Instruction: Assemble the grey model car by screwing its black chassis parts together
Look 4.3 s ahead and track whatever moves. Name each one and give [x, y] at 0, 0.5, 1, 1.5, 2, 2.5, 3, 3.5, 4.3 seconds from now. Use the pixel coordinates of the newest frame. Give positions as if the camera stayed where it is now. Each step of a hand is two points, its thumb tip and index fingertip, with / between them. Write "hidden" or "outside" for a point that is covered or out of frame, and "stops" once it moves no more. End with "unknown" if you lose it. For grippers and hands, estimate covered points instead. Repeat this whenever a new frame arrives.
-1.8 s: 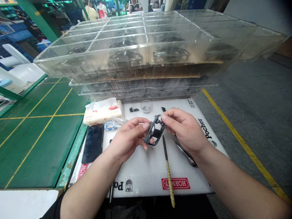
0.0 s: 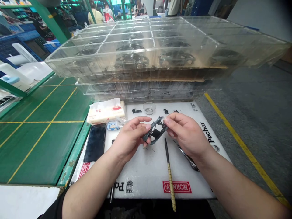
grey model car body: [155, 130] [155, 130] [151, 124] [151, 140] [154, 144] [155, 145] [153, 124] [158, 128] [158, 130]
left hand: [154, 125]/[151, 120] [152, 123]/[151, 122] [157, 134]/[147, 117] [150, 152]/[149, 131] [151, 157]/[152, 137] [156, 163]/[154, 139] [157, 138]/[149, 116] [160, 139]/[158, 122] [155, 127]/[154, 122]
right hand: [162, 117]/[165, 125] [162, 117]/[164, 125] [166, 116]/[166, 126] [153, 155]/[159, 141] [155, 154]/[167, 148] [155, 155]/[169, 149] [165, 118]/[165, 127] stops

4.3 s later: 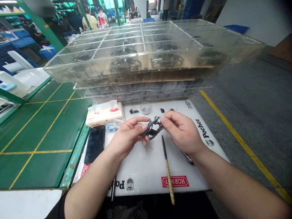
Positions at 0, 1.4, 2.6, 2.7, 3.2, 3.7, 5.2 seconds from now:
left hand: [150, 125]/[150, 121] [152, 128]/[150, 121] [149, 123]/[149, 121] [148, 124]/[148, 120] [150, 125]/[148, 120] [154, 132]/[155, 123] [158, 137]/[151, 126]
right hand: [158, 116]/[160, 125] [159, 114]/[162, 125] [156, 115]/[160, 126] [157, 116]/[160, 126] [156, 116]/[161, 125] [153, 118]/[154, 121] [156, 117]/[159, 127]

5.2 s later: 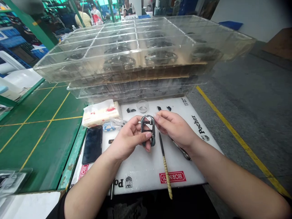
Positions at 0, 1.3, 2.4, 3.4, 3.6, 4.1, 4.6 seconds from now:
grey model car body: [148, 130] [144, 129] [149, 126] [150, 128] [150, 128] [150, 127] [149, 124]
left hand: [154, 134]/[148, 124] [145, 130]/[143, 122] [154, 132]/[149, 122] [146, 123]/[145, 121] [148, 125]/[146, 121] [149, 126]/[147, 122] [152, 130]/[148, 120]
right hand: [152, 114]/[156, 125] [147, 125]/[152, 127] [150, 119]/[151, 119] [152, 115]/[153, 117] [153, 116]/[154, 118] [154, 114]/[155, 117] [155, 113]/[157, 116]

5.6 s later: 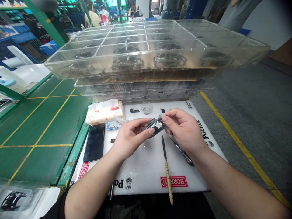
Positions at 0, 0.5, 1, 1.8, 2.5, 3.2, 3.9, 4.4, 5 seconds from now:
left hand: [156, 130]/[154, 121] [154, 126]/[152, 120] [153, 126]/[151, 118] [149, 123]/[151, 121] [151, 125]/[149, 121] [159, 136]/[152, 130] [156, 132]/[151, 121] [156, 134]/[153, 117] [165, 148]/[156, 123]
right hand: [160, 115]/[163, 119] [160, 116]/[162, 120] [160, 116]/[163, 120] [159, 118]/[163, 120] [156, 119]/[159, 120] [150, 123]/[156, 122] [160, 116]/[157, 119] [162, 110]/[166, 124] [160, 111]/[164, 123]

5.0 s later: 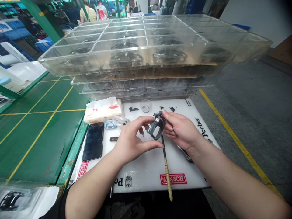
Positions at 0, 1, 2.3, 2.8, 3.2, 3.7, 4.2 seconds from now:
grey model car body: [156, 125] [156, 123] [155, 123] [154, 123] [154, 123] [152, 120] [153, 119]
left hand: [165, 146]/[155, 121] [161, 142]/[151, 116] [149, 123]/[148, 117] [148, 124]/[147, 117] [148, 124]/[147, 118] [149, 125]/[146, 118] [152, 128]/[154, 124]
right hand: [159, 109]/[163, 121] [165, 106]/[170, 121] [162, 115]/[160, 122] [162, 115]/[160, 122] [162, 116]/[161, 123] [159, 116]/[154, 113] [154, 122]/[155, 107]

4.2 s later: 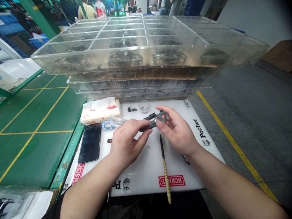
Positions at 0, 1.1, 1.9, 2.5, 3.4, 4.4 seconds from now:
grey model car body: [153, 120] [156, 123] [156, 123] [148, 126] [137, 115] [136, 119]
left hand: [151, 129]/[153, 125] [149, 131]/[152, 133] [145, 120]/[150, 117] [145, 124]/[151, 120] [139, 118]/[138, 112] [144, 129]/[140, 114]
right hand: [154, 123]/[154, 108] [151, 134]/[157, 110] [152, 131]/[157, 109] [161, 118]/[157, 105] [166, 126]/[167, 128] [161, 126]/[152, 118]

